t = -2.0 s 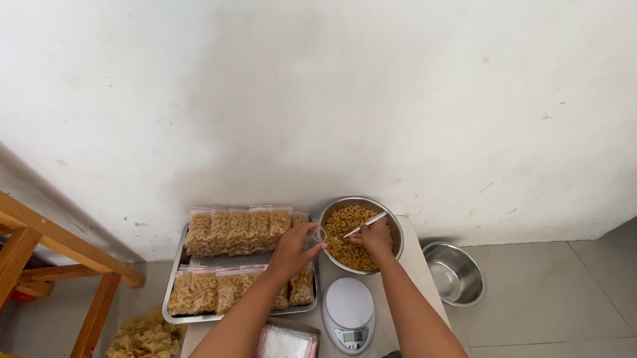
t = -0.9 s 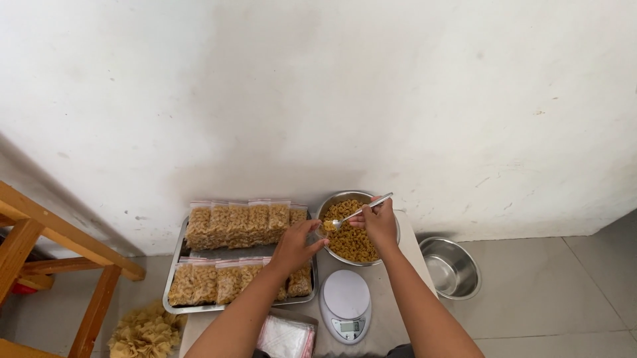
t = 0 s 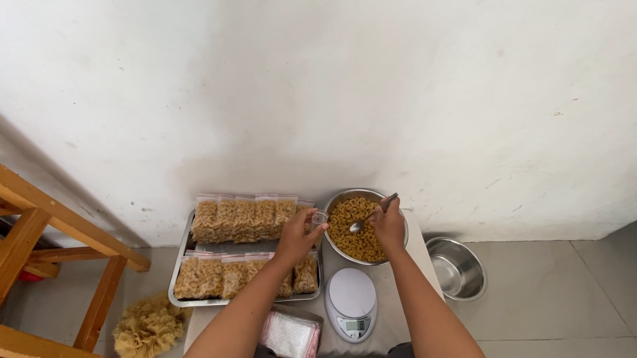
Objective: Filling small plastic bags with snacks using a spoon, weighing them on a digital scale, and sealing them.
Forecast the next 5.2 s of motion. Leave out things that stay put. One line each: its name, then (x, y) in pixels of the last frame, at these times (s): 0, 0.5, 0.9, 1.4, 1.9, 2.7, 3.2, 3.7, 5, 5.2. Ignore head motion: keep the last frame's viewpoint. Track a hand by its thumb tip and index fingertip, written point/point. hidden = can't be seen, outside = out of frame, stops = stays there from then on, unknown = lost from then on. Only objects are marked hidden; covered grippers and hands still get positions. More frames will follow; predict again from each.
metal spoon: (372, 214) (365, 220) (371, 209) (360, 206) (377, 208) (367, 215) (361, 206) (357, 205) (369, 212) (366, 206)
right hand: (380, 206)/(381, 202) (373, 217)/(379, 213) (381, 204)/(387, 200) (371, 200)/(375, 195) (384, 202)/(386, 197) (376, 211)/(382, 208) (372, 201)/(377, 195) (368, 198)/(371, 193) (376, 208)/(382, 204) (376, 202)/(380, 197)

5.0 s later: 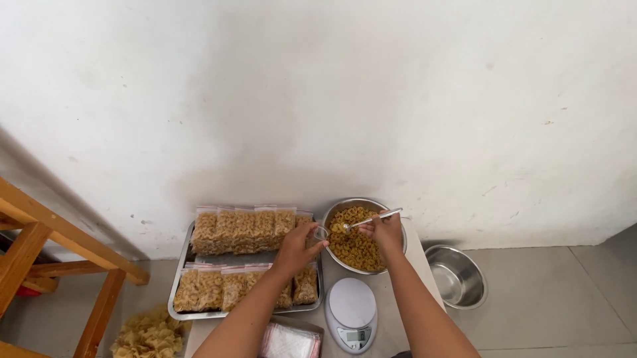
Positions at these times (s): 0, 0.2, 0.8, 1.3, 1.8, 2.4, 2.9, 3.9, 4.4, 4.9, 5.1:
metal spoon: (369, 220) (365, 214) (357, 212) (365, 226) (364, 227) (361, 217) (359, 213) (361, 227) (367, 215) (359, 212) (371, 211)
right hand: (376, 216)/(382, 212) (375, 210)/(379, 205) (365, 205)/(368, 201) (373, 218)/(373, 216) (374, 223)/(380, 219) (369, 211)/(374, 206) (367, 207)/(369, 202) (369, 223)/(375, 219) (377, 210)/(381, 206) (368, 205)/(370, 200) (378, 205)/(379, 201)

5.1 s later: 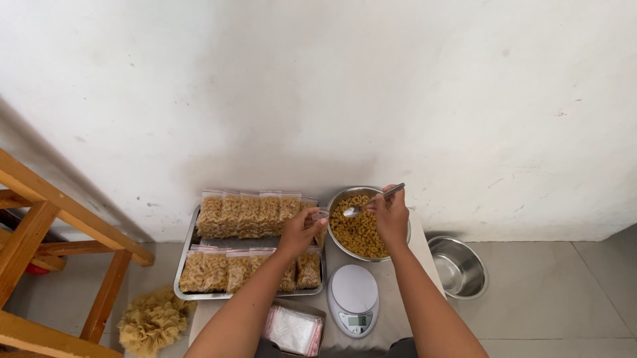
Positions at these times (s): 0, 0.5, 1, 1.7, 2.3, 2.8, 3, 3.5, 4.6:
metal spoon: (373, 201) (363, 216) (371, 208) (363, 201) (375, 209) (365, 218) (367, 216) (363, 200) (389, 251)
small zip bag of snacks: (320, 221) (320, 224) (322, 225) (323, 224) (317, 221) (318, 222) (319, 223) (322, 223) (364, 272)
left hand: (326, 218)/(319, 211) (326, 224)/(319, 212) (330, 229)/(321, 212) (331, 229)/(322, 213) (321, 214)/(317, 206) (326, 222)/(319, 211) (327, 223)/(319, 211) (331, 229)/(324, 213) (366, 284)/(361, 264)
right hand: (380, 195)/(382, 191) (369, 213)/(372, 208) (380, 203)/(385, 199) (372, 195)/(374, 189) (382, 202)/(383, 198) (373, 217)/(378, 212) (378, 212)/(384, 210) (374, 194)/(376, 191) (390, 245)/(392, 241)

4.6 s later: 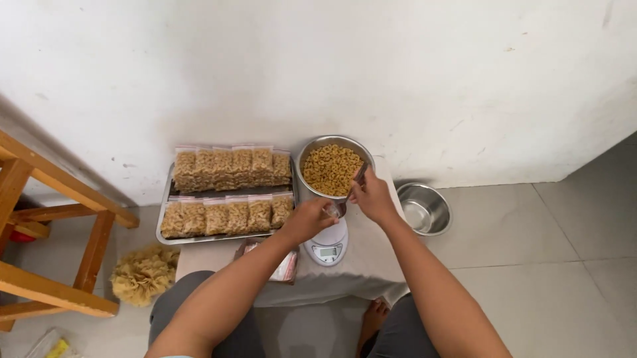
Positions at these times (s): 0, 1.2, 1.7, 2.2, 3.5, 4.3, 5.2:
metal spoon: (352, 189) (403, 187) (391, 182) (365, 174) (325, 151) (372, 151) (399, 157)
small zip bag of snacks: (331, 212) (327, 225) (333, 225) (329, 212) (289, 170) (317, 218) (321, 225)
left hand: (334, 223)/(330, 206) (323, 218)/(317, 203) (338, 239)/(334, 213) (336, 221)/(328, 212) (297, 176)/(290, 162) (321, 230)/(318, 215) (307, 200)/(296, 191)
right hand: (353, 183)/(355, 180) (413, 181)/(415, 177) (399, 177)/(401, 172) (374, 168)/(376, 164) (337, 148)/(341, 144) (380, 148)/(383, 144) (408, 152)/(411, 148)

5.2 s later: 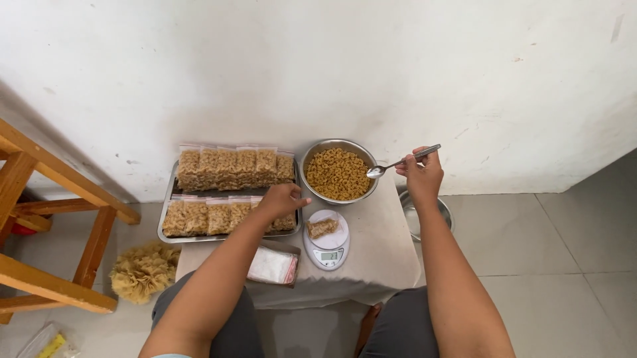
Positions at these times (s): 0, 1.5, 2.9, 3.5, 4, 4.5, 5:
metal spoon: (402, 161) (338, 166) (314, 154) stops
small zip bag of snacks: (321, 228) (296, 187) (284, 167) (287, 173) stops
left hand: (309, 202)/(297, 193) (307, 174)/(299, 174) (284, 157)/(285, 156) (289, 164)/(290, 162) (290, 159)/(291, 159) (288, 159)/(292, 160) (285, 156)/(289, 159)
right hand: (411, 156)/(415, 152) (339, 176)/(339, 170) (278, 176)/(293, 174) (288, 165)/(293, 161) (289, 159)/(289, 157) stops

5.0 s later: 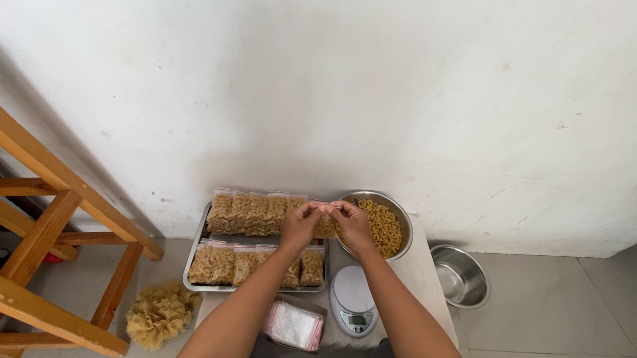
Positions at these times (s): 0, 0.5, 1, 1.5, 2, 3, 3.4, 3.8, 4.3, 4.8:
small zip bag of snacks: (323, 222) (320, 222) (322, 214) (330, 207) (313, 211) stops
empty clear zip bag: hidden hidden hidden hidden hidden hidden hidden (295, 312) (341, 239) (356, 229)
left hand: (322, 207)/(324, 208) (314, 208)/(319, 207) (311, 202)/(313, 200) (299, 221)/(305, 206) (293, 220)/(300, 211) (296, 220)/(305, 199) (284, 229)/(292, 223) (250, 234)/(258, 225) (304, 244)/(299, 241) (348, 232)/(348, 231)
right hand: (327, 208)/(327, 205) (332, 210)/(328, 206) (320, 219)/(324, 215) (326, 205)/(342, 197) (311, 215)/(320, 201) (309, 211)/(321, 198) (300, 288)/(295, 283) (307, 316)/(307, 316) (342, 239)/(338, 241) (359, 231)/(362, 226)

